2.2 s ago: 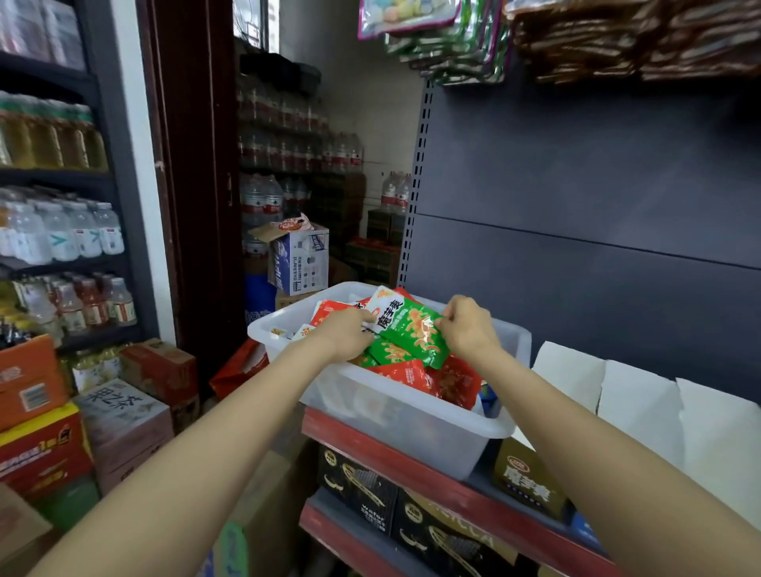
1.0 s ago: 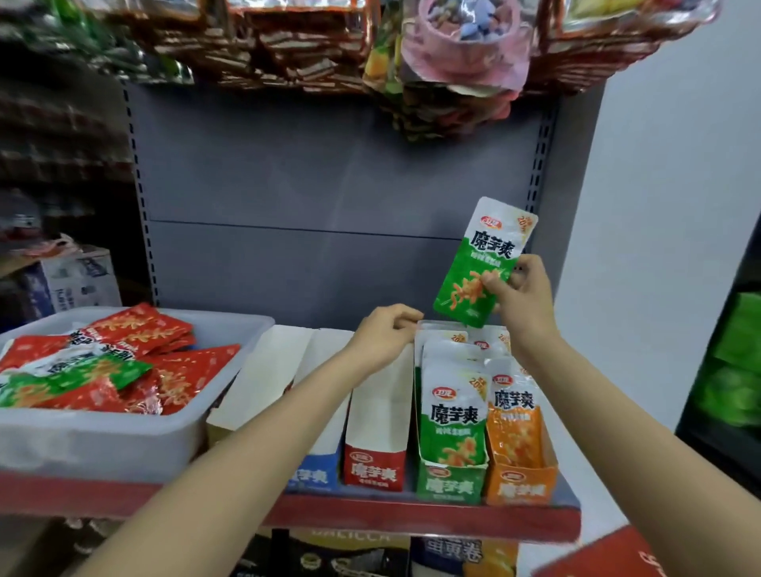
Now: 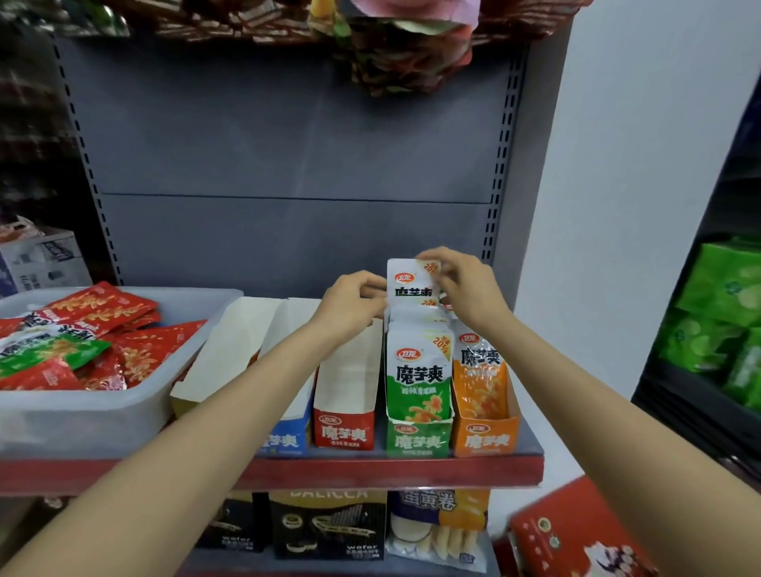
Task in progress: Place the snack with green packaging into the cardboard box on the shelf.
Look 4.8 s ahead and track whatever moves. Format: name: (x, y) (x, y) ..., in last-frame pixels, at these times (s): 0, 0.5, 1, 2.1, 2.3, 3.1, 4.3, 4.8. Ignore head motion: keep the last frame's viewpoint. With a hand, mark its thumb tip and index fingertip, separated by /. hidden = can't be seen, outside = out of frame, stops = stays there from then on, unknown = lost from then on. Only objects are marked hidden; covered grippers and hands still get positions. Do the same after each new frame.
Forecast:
green snack packet: (413, 285) (399, 294) (399, 294) (399, 294) (399, 294) hidden hidden hidden
green snack packet: (50, 351) (50, 351) (50, 351) (142, 286) (231, 284) (412, 258) (412, 289) hidden
left hand: (382, 299)/(389, 281) (359, 287)/(367, 274) (67, 313)/(79, 302) (130, 305)/(130, 274) (213, 297)/(218, 257) (391, 285)/(389, 283) (297, 283)/(302, 283) outside
right hand: (440, 270)/(417, 256) (401, 267)/(387, 258) (156, 316)/(152, 304) (150, 299)/(165, 282) (233, 287)/(245, 257) (416, 273)/(415, 254) (314, 280)/(309, 280) (46, 341)/(61, 315)

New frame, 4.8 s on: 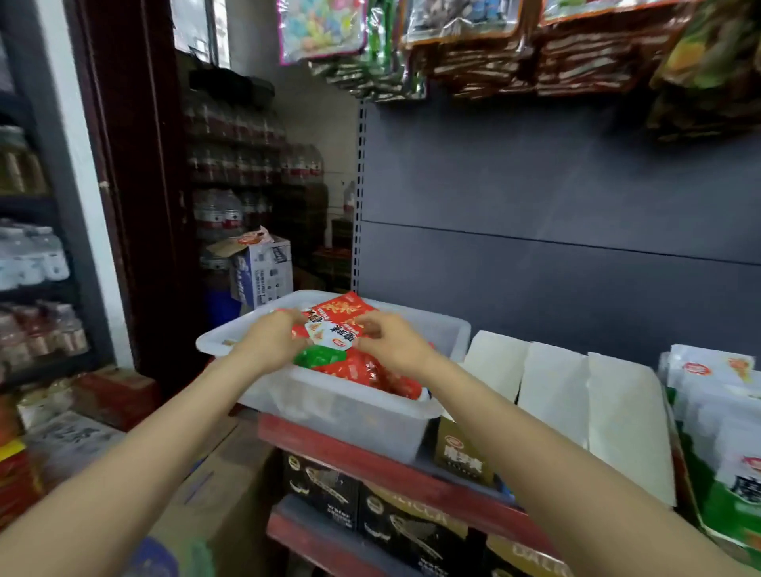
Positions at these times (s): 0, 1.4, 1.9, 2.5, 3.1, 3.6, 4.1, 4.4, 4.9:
green snack packet: (319, 356) (441, 309) (706, 305) outside (747, 335) (747, 362) (734, 383) (734, 383) hidden
green snack packet: hidden (297, 350) (297, 350) (297, 350) (297, 350) (297, 350) (297, 350) (297, 350) (313, 358)
left hand: (308, 340)/(307, 319) (432, 312)/(417, 294) (653, 321)/(666, 300) (702, 322)/(705, 307) (700, 337)/(692, 330) (696, 342)/(693, 333) (637, 329)/(640, 326) (431, 328)/(436, 336) (298, 354)/(302, 340)
right hand: (351, 341)/(354, 320) (469, 316)/(476, 293) (702, 337)/(720, 313) (753, 338)/outside (752, 352)/(759, 356) (759, 351)/outside (677, 337)/(663, 328) (480, 342)/(470, 338) (320, 361)/(333, 346)

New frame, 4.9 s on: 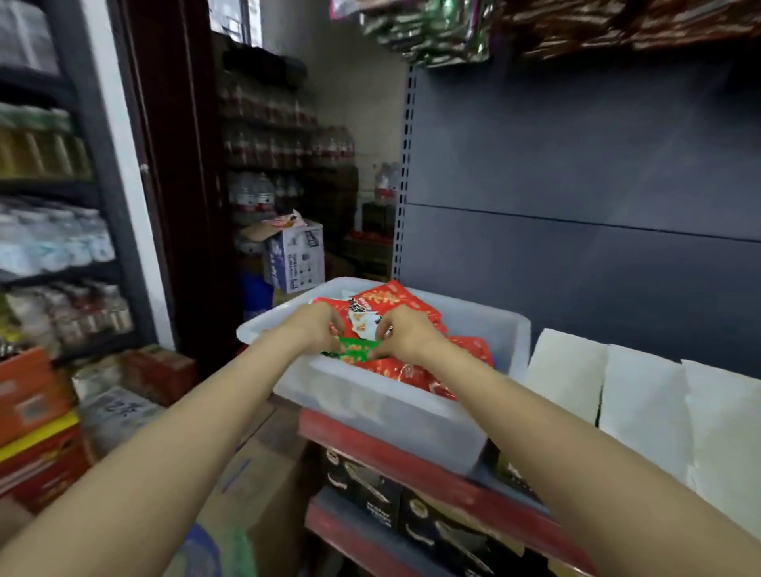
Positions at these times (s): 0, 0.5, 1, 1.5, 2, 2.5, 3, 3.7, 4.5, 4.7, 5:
green snack packet: (353, 350) (392, 328) (515, 314) outside outside outside outside outside hidden hidden hidden
green snack packet: hidden (365, 356) (365, 356) (365, 356) (365, 356) (365, 356) (365, 356) (365, 356) (390, 316) (412, 300) (522, 301)
left hand: (342, 347)/(345, 333) (371, 329)/(353, 298) (510, 322)/(485, 290) outside outside outside outside (367, 327)/(362, 317) (364, 323)/(349, 301) (398, 314)/(396, 299) (502, 324)/(494, 277)
right hand: (365, 357)/(378, 340) (428, 304)/(418, 311) (560, 327)/(564, 287) outside outside outside outside (413, 341)/(415, 322) (412, 319)/(419, 314) (428, 313)/(442, 289) (521, 328)/(531, 291)

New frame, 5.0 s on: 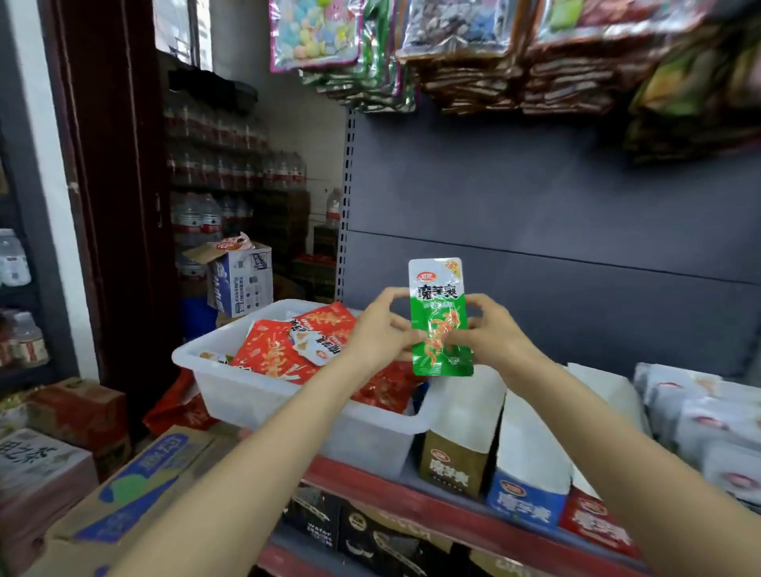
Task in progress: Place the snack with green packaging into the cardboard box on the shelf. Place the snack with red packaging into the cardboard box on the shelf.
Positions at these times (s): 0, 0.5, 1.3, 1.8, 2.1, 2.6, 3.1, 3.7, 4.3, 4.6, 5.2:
green snack packet: (439, 316) (695, 351) outside outside outside (759, 434) (742, 438) hidden hidden hidden hidden
red snack packet: (327, 340) (327, 340) (327, 340) (327, 340) (327, 340) (327, 340) (327, 340) (327, 340) (341, 334) (404, 313) (621, 356)
left hand: (425, 337)/(419, 296) (661, 376)/(650, 327) (722, 406)/(739, 314) (725, 395)/(731, 385) (706, 414)/(698, 409) (704, 419)/(699, 416) (649, 378)/(651, 381) (322, 337)/(314, 316) (329, 343)/(321, 312) (374, 309)/(354, 287) (582, 355)/(583, 336)
right hand: (441, 341)/(449, 308) (692, 368)/(712, 338) outside outside outside outside (696, 390)/(680, 382) (364, 339)/(373, 308) (346, 343)/(356, 319) (391, 309)/(398, 293) (630, 328)/(645, 300)

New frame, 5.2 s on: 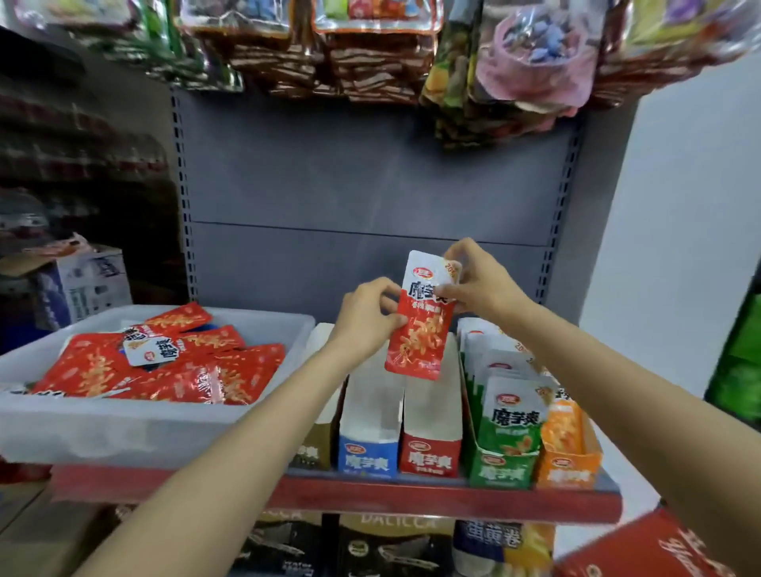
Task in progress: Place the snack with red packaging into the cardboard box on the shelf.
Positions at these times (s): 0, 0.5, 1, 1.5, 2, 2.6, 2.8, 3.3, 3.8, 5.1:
red snack packet: (423, 314) (448, 315) (435, 362) (423, 361) (423, 361) (423, 361) (423, 361) (423, 361) (423, 361) hidden
red snack packet: (184, 383) (184, 383) (184, 383) (184, 383) (184, 383) (184, 359) (212, 334) (368, 303) (434, 329) (430, 342)
left hand: (404, 318)/(403, 302) (425, 344)/(410, 301) (421, 344)/(415, 325) (366, 309)/(368, 300) (191, 362)/(199, 353) (165, 369)/(158, 353) (183, 328)/(144, 302) (336, 292)/(334, 264) (405, 302)/(403, 284) (147, 321)/(146, 319)
right hand: (436, 290)/(445, 265) (461, 284)/(468, 273) (456, 320)/(446, 324) (393, 299)/(388, 294) (211, 371)/(220, 348) (215, 333)/(219, 337) (261, 313)/(263, 314) (392, 307)/(394, 270) (450, 296)/(449, 292) (202, 327)/(213, 299)

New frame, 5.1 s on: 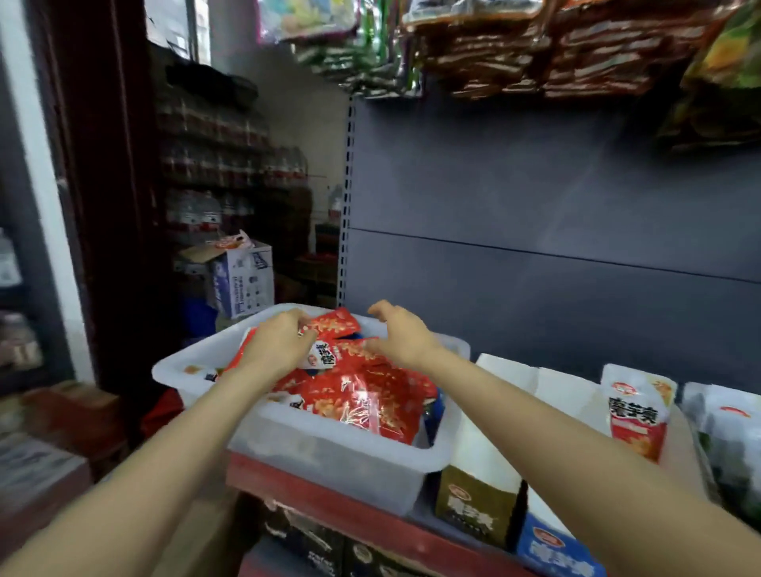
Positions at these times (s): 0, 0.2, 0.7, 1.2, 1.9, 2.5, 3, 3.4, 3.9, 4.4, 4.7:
red snack packet: (328, 325) (328, 325) (334, 316) (448, 324) (669, 396) (647, 432) (639, 442) (638, 426) stops
red snack packet: (344, 353) (344, 353) (344, 353) (344, 353) (344, 353) (344, 353) (344, 353) (344, 353) (344, 353) (363, 350) (401, 334)
left hand: (313, 327)/(310, 323) (314, 350)/(298, 311) (329, 350)/(319, 318) (424, 310)/(408, 325) (640, 380)/(637, 350) (619, 371)/(624, 363) (619, 395)/(605, 356) (575, 359)/(584, 339) (357, 364)/(337, 324) (349, 389)/(337, 356) (377, 336)/(355, 301)
right hand: (362, 341)/(371, 311) (336, 331)/(351, 310) (366, 313)/(361, 314) (463, 333)/(471, 319) (691, 366)/(677, 304) (674, 386)/(654, 379) (662, 392)/(638, 375) (614, 368)/(593, 353) (377, 359)/(383, 330) (372, 362)/(383, 345) (404, 337)/(411, 327)

